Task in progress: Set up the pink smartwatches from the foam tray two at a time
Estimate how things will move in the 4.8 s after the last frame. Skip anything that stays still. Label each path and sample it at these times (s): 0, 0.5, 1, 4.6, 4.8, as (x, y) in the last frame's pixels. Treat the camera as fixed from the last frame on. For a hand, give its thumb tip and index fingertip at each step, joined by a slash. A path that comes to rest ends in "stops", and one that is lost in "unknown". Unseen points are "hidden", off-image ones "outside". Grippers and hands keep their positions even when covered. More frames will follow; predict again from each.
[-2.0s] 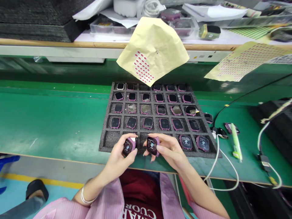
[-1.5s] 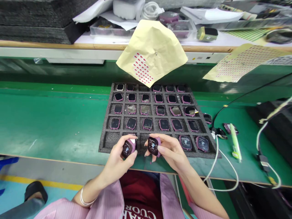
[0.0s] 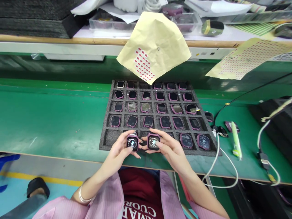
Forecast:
pink smartwatch: (132, 143) (131, 144) (125, 145) hidden (128, 150)
pink smartwatch: hidden hidden hidden (160, 148) (165, 153)
left hand: (133, 146)/(135, 131) (133, 144)/(134, 132) (125, 142)/(129, 132) unknown
right hand: (156, 141)/(150, 129) (152, 151)/(152, 127) (150, 141)/(148, 129) (161, 149)/(154, 134) (171, 156)/(161, 140)

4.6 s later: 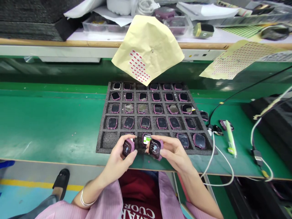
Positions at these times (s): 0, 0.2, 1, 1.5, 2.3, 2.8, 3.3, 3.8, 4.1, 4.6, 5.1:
pink smartwatch: hidden (125, 151) (129, 146) (130, 146) (128, 148) (127, 147) (128, 145) (130, 142) (136, 143) (140, 145) (139, 147)
pink smartwatch: (156, 148) (159, 153) (152, 148) (152, 147) (159, 140) (160, 142) stops
pink smartwatch: (183, 141) (183, 141) (183, 141) (183, 141) (181, 139) (180, 139) (180, 141) (180, 147) (164, 143) (168, 147) (166, 150)
right hand: (157, 149)/(150, 135) (167, 157)/(156, 141) (156, 147)/(149, 132) (153, 147)/(149, 131) (159, 142)/(156, 130) (179, 138)/(179, 133) (176, 141)/(179, 134) (177, 142)/(176, 139) (168, 142)/(160, 128) (167, 143)/(161, 140) (170, 148)/(159, 138)

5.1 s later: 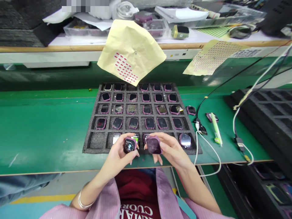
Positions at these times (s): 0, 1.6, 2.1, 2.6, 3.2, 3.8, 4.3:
pink smartwatch: (154, 145) (150, 147) (151, 145) (153, 148) (150, 143) (150, 144) (166, 141)
left hand: (138, 149)/(135, 135) (132, 151)/(132, 141) unknown
right hand: (158, 143)/(148, 135) (154, 148)/(147, 135) (155, 146)/(148, 134) (158, 148)/(150, 136) (153, 143)/(148, 128) (149, 145)/(147, 129) (166, 147)/(163, 133)

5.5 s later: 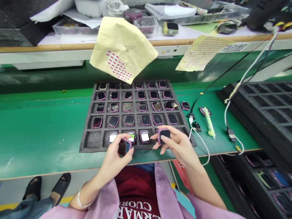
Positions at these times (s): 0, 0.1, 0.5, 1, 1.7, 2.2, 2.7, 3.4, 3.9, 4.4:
pink smartwatch: (125, 147) (124, 147) (123, 147) (124, 147) (123, 146) (122, 144) (118, 150) (124, 142) stops
pink smartwatch: (164, 136) (155, 139) (147, 141) (144, 143) (147, 144) (146, 142) (153, 148) (147, 139) stops
left hand: (132, 148)/(130, 137) (132, 148)/(130, 138) (132, 150)/(131, 138) (132, 149)/(132, 139) (131, 147)/(130, 138) (131, 145)/(129, 137) (127, 149)/(123, 141) (124, 144)/(127, 130) (125, 145)/(129, 131) (126, 145)/(129, 133)
right hand: (162, 136)/(158, 128) (159, 138)/(150, 127) (151, 141)/(143, 131) (149, 142)/(142, 133) (152, 144)/(143, 134) (150, 142)/(142, 133) (161, 147)/(151, 135) (151, 139)/(144, 126) (150, 141)/(145, 127) (147, 148)/(145, 127)

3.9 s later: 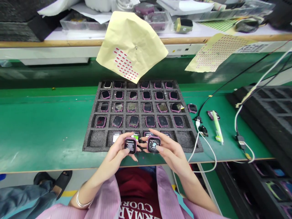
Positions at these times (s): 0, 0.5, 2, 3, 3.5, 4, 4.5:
pink smartwatch: (130, 145) (130, 146) (92, 138) (99, 137) stops
pink smartwatch: (154, 145) (154, 145) (188, 139) stops
pink smartwatch: (179, 122) (179, 122) (177, 119) (153, 100) (153, 101) (153, 104) (152, 106)
pink smartwatch: (101, 121) (101, 121) (101, 121) (121, 105) (125, 107) (128, 111) (128, 112)
left hand: (129, 147)/(134, 133) (130, 148)/(134, 135) (101, 141)/(99, 128) (127, 97)/(128, 98) (130, 109)/(132, 101) (133, 113)/(135, 103) (132, 114)/(136, 104)
right hand: (156, 145)/(151, 130) (152, 152)/(150, 130) (174, 119)/(180, 117) (156, 99)/(150, 93) (155, 104)/(147, 95) (155, 108)/(147, 99) (154, 110)/(147, 102)

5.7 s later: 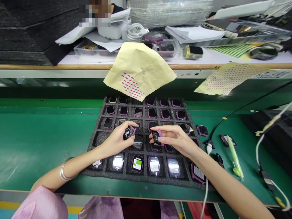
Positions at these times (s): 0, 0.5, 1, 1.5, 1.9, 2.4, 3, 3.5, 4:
pink smartwatch: (156, 137) (160, 139) (155, 136) (156, 137) (156, 138) (179, 143) (192, 148) hidden hidden
pink smartwatch: (129, 133) (126, 131) (134, 134) (136, 136) (136, 137) (135, 138) (127, 138) (102, 137) (99, 139)
left hand: (133, 135)/(138, 126) (131, 135)/(136, 124) (135, 137)/(139, 127) (137, 139)/(141, 128) (138, 139)/(141, 129) (141, 136)/(140, 131) (132, 135)/(132, 131) (109, 139)/(109, 131) (123, 138)/(121, 137)
right hand: (158, 139)/(151, 128) (161, 141)/(153, 129) (158, 135)/(148, 124) (156, 139)/(149, 124) (155, 141)/(149, 125) (176, 151)/(170, 132) (193, 150)/(188, 139) (165, 141)/(166, 140) (168, 142)/(167, 140)

